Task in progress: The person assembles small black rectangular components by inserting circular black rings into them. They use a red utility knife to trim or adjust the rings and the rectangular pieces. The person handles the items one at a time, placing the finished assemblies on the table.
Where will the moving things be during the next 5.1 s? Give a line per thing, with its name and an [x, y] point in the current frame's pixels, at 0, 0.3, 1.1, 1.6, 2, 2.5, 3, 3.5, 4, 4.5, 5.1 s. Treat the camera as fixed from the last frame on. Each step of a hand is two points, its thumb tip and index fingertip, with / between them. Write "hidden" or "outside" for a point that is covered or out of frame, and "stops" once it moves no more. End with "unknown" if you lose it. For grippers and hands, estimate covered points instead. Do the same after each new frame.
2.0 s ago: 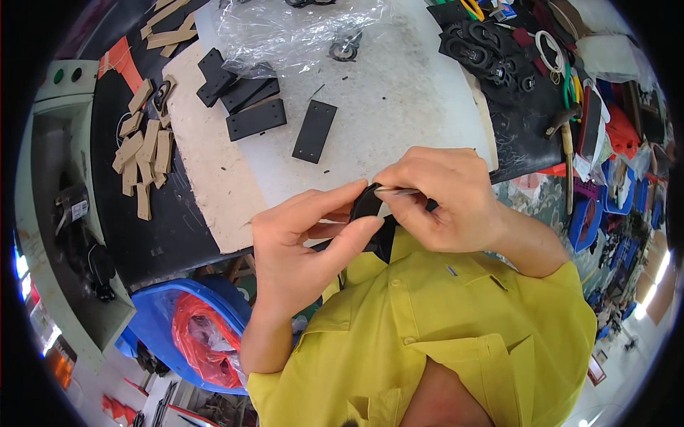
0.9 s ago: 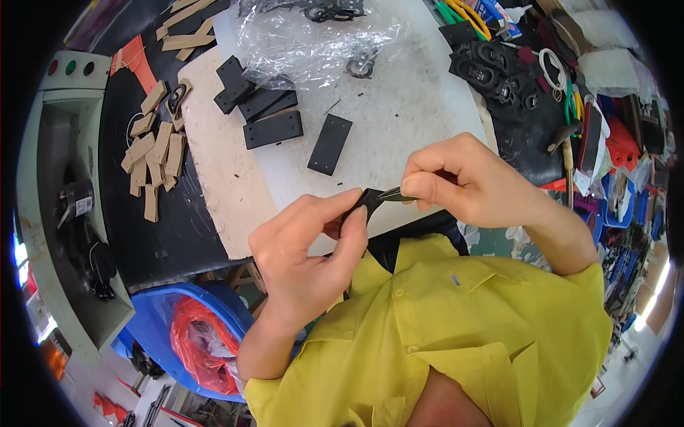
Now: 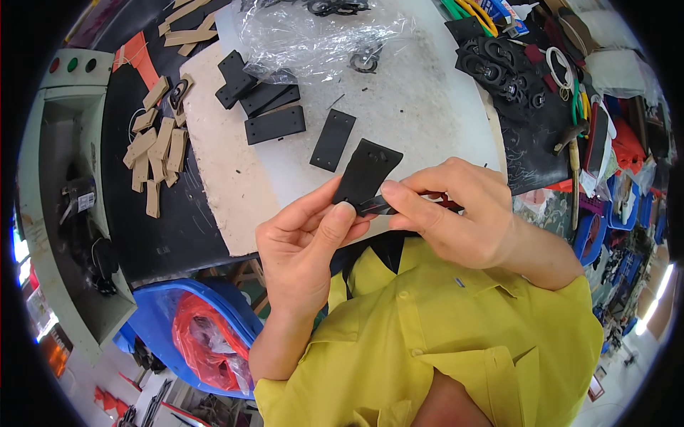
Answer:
red-handled thread snips: [411, 200] [394, 203] [427, 167] [535, 66] [451, 115] [416, 219] [447, 174] [435, 183] [391, 237] [458, 190] [453, 168]
black rectangular piece with ring: [366, 176] [379, 189] [366, 196] [478, 63] [471, 59] stops
black rectangular piece with holes: [332, 140] [332, 140] [332, 140] [332, 140] [332, 140] [332, 140] [332, 140] [332, 140] [332, 140] [337, 153] [379, 184]
black ring buckle: [364, 60] [364, 60] [364, 60] [367, 44] [382, 113] [353, 181] [351, 192] [357, 196] [348, 204] [389, 197] [383, 204]
left hand: [345, 209]/[340, 177] [360, 214]/[351, 186] [344, 202]/[349, 197] [355, 53]/[340, 49] [365, 119]/[361, 100] [347, 174]/[340, 162] [356, 184]/[340, 162] [355, 193]/[342, 181] [362, 200]/[348, 186] [328, 177]/[313, 161] [358, 224]/[356, 196]
right hand: [399, 221]/[398, 190] [404, 216]/[409, 196] [398, 188]/[392, 188] [501, 57]/[514, 59] [410, 117]/[405, 104] [401, 192]/[389, 165] [394, 185]/[394, 167] [391, 196]/[387, 177] [400, 213]/[382, 198] [417, 203]/[407, 193] [399, 194]/[397, 181]

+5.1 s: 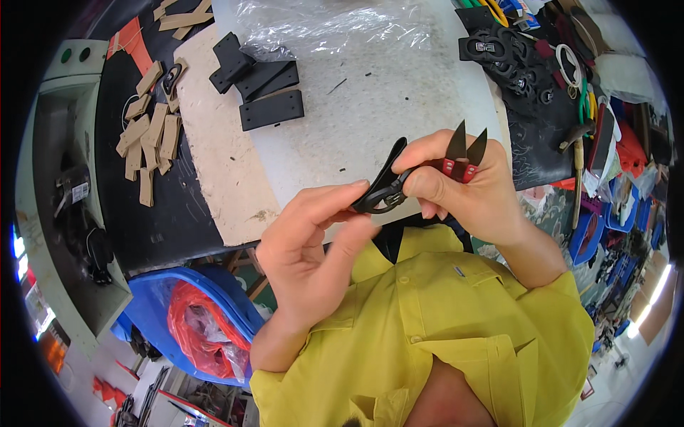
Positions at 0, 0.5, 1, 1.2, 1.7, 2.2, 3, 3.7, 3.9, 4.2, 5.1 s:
red-handled thread snips: [462, 162] [450, 213] [440, 180] [433, 186] [465, 215] [445, 193] [432, 190] [414, 209] [414, 188] [419, 137] [430, 189]
black rectangular piece with holes: [382, 176] [378, 198] [378, 194] [374, 185] [368, 174] [369, 199] [360, 224] [362, 185] [360, 174] [346, 160] [357, 217]
black ring buckle: [386, 197] [394, 215] [388, 202] [380, 195] [372, 196] [364, 198] hidden hidden hidden hidden hidden
left hand: [358, 217]/[357, 188] [352, 199]/[360, 184] [373, 221]/[357, 178] [366, 213]/[346, 165] [339, 207]/[334, 170] [366, 212]/[362, 186] [352, 207]/[351, 201] [352, 187]/[345, 176] [336, 181]/[329, 172] [340, 184]/[322, 171] [347, 200]/[348, 185]
right hand: [403, 187]/[401, 173] [399, 219]/[408, 197] [394, 214]/[406, 192] [389, 213]/[402, 201] [410, 187]/[416, 156] [397, 186]/[391, 180] [420, 203]/[407, 189] [401, 223]/[386, 213] [387, 209]/[383, 192] [375, 156]/[373, 155] [426, 198]/[403, 181]

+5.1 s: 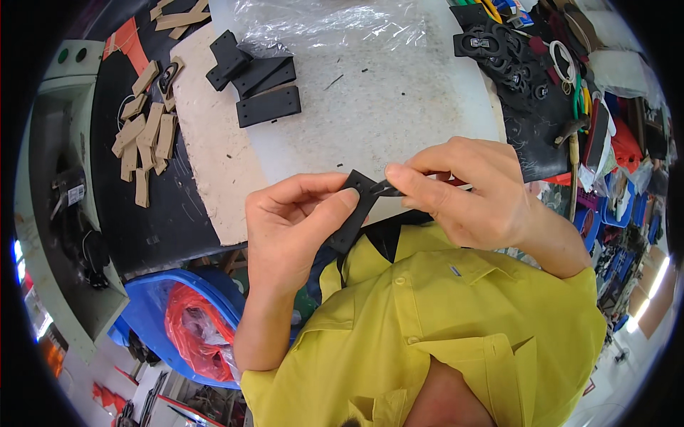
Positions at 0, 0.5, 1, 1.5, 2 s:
red-handled thread snips: [427, 181] [449, 149] [444, 153] [406, 183] [487, 141]
black rectangular piece with holes: [355, 211] [361, 190] [358, 152] [402, 160] [400, 163]
left hand: [345, 195]/[345, 180] [353, 185]/[351, 163] [337, 177]/[337, 152] [374, 191]/[369, 163] [366, 181]/[371, 168]
right hand: [424, 191]/[400, 173] [409, 178]/[409, 169] [409, 175]/[411, 134] [426, 190]/[430, 180] [463, 163]/[439, 163]

